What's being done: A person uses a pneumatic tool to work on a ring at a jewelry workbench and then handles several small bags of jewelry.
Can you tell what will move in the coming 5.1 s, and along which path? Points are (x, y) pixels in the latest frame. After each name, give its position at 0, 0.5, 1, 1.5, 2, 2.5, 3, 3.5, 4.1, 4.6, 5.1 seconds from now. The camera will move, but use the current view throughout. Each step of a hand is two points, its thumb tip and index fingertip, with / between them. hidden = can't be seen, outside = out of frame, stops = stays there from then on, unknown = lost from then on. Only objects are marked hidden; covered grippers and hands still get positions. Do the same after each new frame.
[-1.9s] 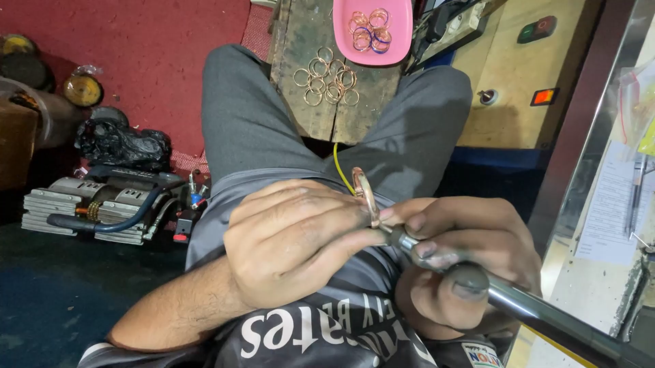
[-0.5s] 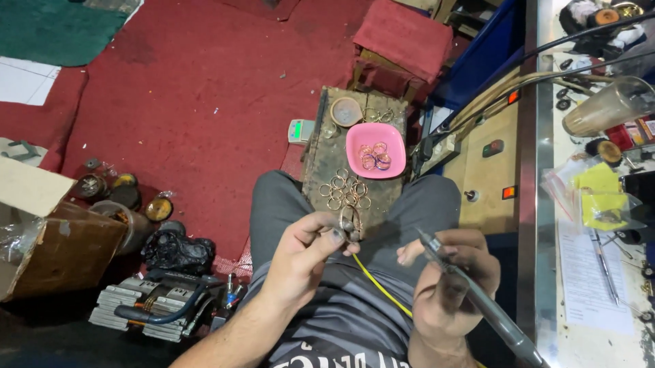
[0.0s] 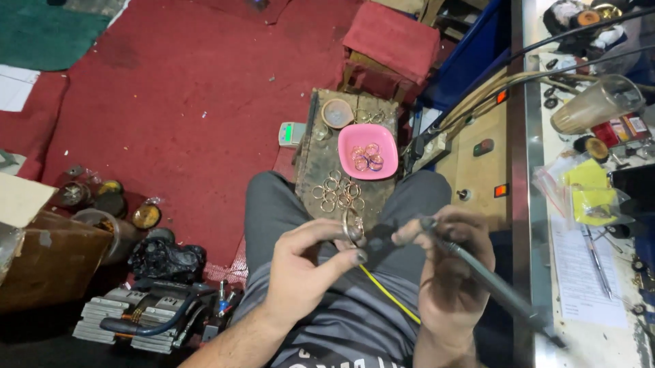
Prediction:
rose-gold ring-shaped bangle: (352, 225) (365, 256) (360, 252) (360, 252) (358, 255) (358, 255) (352, 258) (364, 255) stops
metal pneumatic handpiece tool: (489, 280) (479, 318) (459, 314) (456, 310) (456, 310) (451, 311) (447, 308) (453, 308) (446, 308) stops
left hand: (365, 254)/(356, 240) (381, 283)/(365, 271) (376, 277)/(361, 261) (374, 274)/(362, 262) (374, 286)/(362, 263) (370, 284)/(361, 266) (372, 279)/(362, 267) (370, 287)/(364, 264) stops
right hand: (458, 260)/(449, 233) (438, 301)/(412, 298) (420, 293)/(399, 292) (418, 290)/(400, 287) (427, 295)/(408, 292) (420, 295)/(401, 292) (417, 292)/(402, 292) (422, 293)/(410, 293) (420, 295)/(403, 292) (418, 296)/(401, 298) (417, 295)/(401, 299)

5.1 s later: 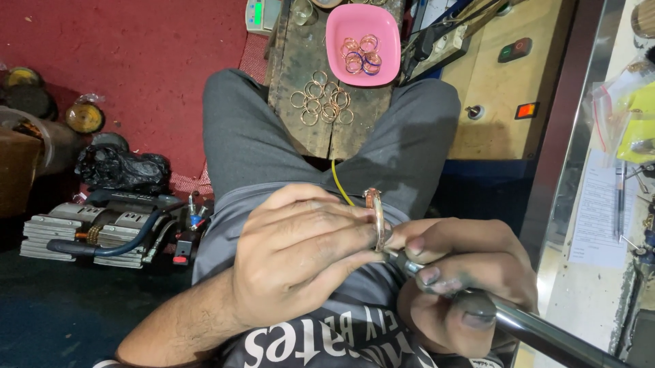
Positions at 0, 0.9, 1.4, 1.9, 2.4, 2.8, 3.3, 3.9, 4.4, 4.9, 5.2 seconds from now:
rose-gold ring-shaped bangle: (377, 218) (363, 222) (353, 222) (349, 222) (345, 219) (344, 219) (346, 218) (351, 217) (353, 216) stops
metal pneumatic handpiece tool: (507, 316) (502, 311) (494, 305) (489, 302) (484, 297) (483, 297) (486, 297) (491, 298) stops
left hand: (385, 256)/(382, 237) (384, 254)/(373, 238) (379, 249)/(371, 235) (376, 247)/(362, 237) (370, 241)/(364, 229) (369, 241)/(363, 228) (369, 240)/(363, 228) (373, 243)/(363, 234) (373, 247)/(361, 237) (373, 251)/(361, 237) (376, 255)/(365, 237)
right hand: (477, 300)/(432, 280) (469, 292)/(432, 274) (467, 285)/(425, 273) (461, 284)/(420, 269) (451, 278)/(413, 262) (451, 279)/(411, 262) (457, 283)/(415, 263) (460, 279)/(420, 266) (461, 282)/(418, 267) stops

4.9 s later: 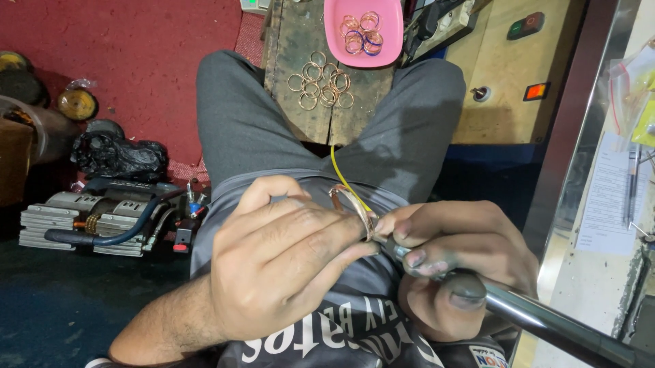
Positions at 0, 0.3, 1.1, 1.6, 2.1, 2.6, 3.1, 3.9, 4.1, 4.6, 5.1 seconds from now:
rose-gold ring-shaped bangle: (354, 210) (357, 209) (364, 210) (367, 210) (343, 218) stops
left hand: (373, 246)/(360, 232) (376, 251)/(364, 232) (378, 255)/(369, 230) (375, 255)/(368, 229) (371, 234)/(359, 229) (348, 248)/(361, 229) (349, 248)/(362, 230) (358, 246)/(363, 232) (362, 249)/(361, 234) (364, 248)/(362, 236) (377, 240)/(365, 230)

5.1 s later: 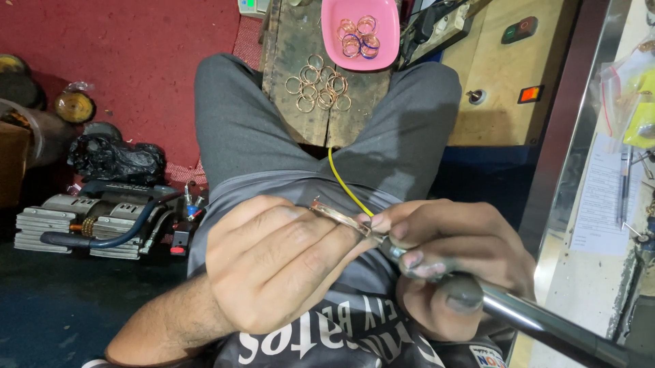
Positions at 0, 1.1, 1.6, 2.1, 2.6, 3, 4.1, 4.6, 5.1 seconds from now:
right hand: (467, 285)/(422, 266) (453, 281)/(411, 257) (454, 269)/(412, 257) (467, 281)/(421, 259) (465, 299)/(412, 273) (470, 294)/(416, 269) (457, 289)/(410, 272) (461, 281)/(413, 268) (460, 282)/(415, 262)

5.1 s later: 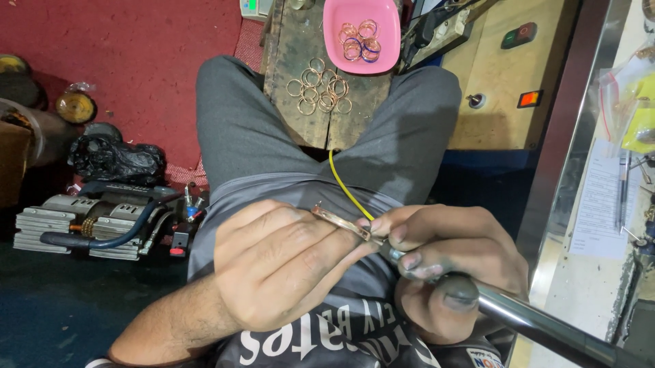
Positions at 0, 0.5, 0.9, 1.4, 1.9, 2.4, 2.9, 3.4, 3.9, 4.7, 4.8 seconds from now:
rose-gold ring-shaped bangle: (341, 223) (340, 220) (345, 214) (352, 212) (359, 213) (361, 213) (362, 212) (360, 213) (345, 212) (333, 185) (334, 183)
metal pneumatic handpiece tool: (496, 304) (494, 303) (495, 296) (498, 298) (499, 303) (499, 302) (498, 299) (500, 300) (495, 296) (535, 300) (526, 289)
left hand: (374, 242)/(357, 236) (370, 239)/(358, 236) (376, 241)/(361, 231) (380, 248)/(362, 229) (380, 252)/(364, 233) (380, 251)/(365, 233) (379, 251)/(364, 232) (380, 251)/(362, 234) (375, 242)/(359, 227) (353, 219)/(339, 205) (353, 217)/(342, 201)
right hand: (463, 283)/(417, 264) (456, 278)/(412, 262) (459, 276)/(420, 260) (464, 276)/(419, 264) (468, 284)/(418, 267) (471, 284)/(423, 269) (469, 282)/(420, 267) (469, 288)/(420, 265) (461, 276)/(414, 262) (517, 298)/(490, 234) (485, 268)/(483, 226)

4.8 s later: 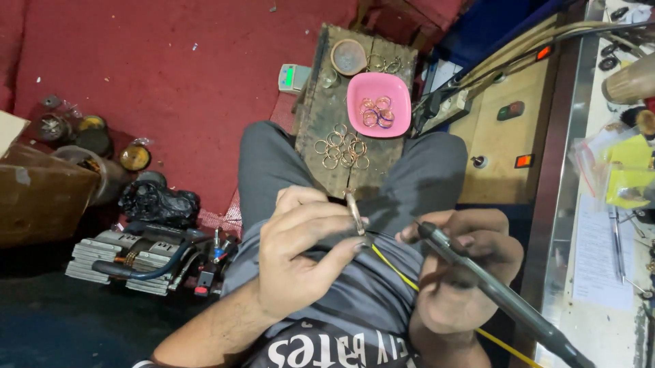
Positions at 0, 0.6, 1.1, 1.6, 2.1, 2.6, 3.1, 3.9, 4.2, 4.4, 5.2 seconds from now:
rose-gold ring-shaped bangle: (355, 213) (371, 223) (368, 225) (369, 228) (369, 230) (363, 228) (368, 231) (380, 228) stops
metal pneumatic handpiece tool: (496, 290) (489, 306) (484, 311) (487, 315) (485, 310) (481, 305) (483, 308) (472, 300) stops
left hand: (369, 239)/(361, 226) (376, 251)/(370, 230) (376, 253)/(372, 238) (376, 256)/(372, 244) (371, 248)/(373, 244) (370, 246)/(371, 242) (378, 263)/(371, 238) (374, 254)/(375, 242) (375, 255)/(375, 243) (375, 257)/(373, 243) (376, 261)/(376, 244)
right hand: (463, 272)/(465, 247) (445, 280)/(424, 275) (442, 287)/(420, 285) (423, 282)/(427, 285) (439, 280)/(422, 284) (434, 282)/(418, 276) (434, 288)/(439, 282) (451, 284)/(429, 283) stops

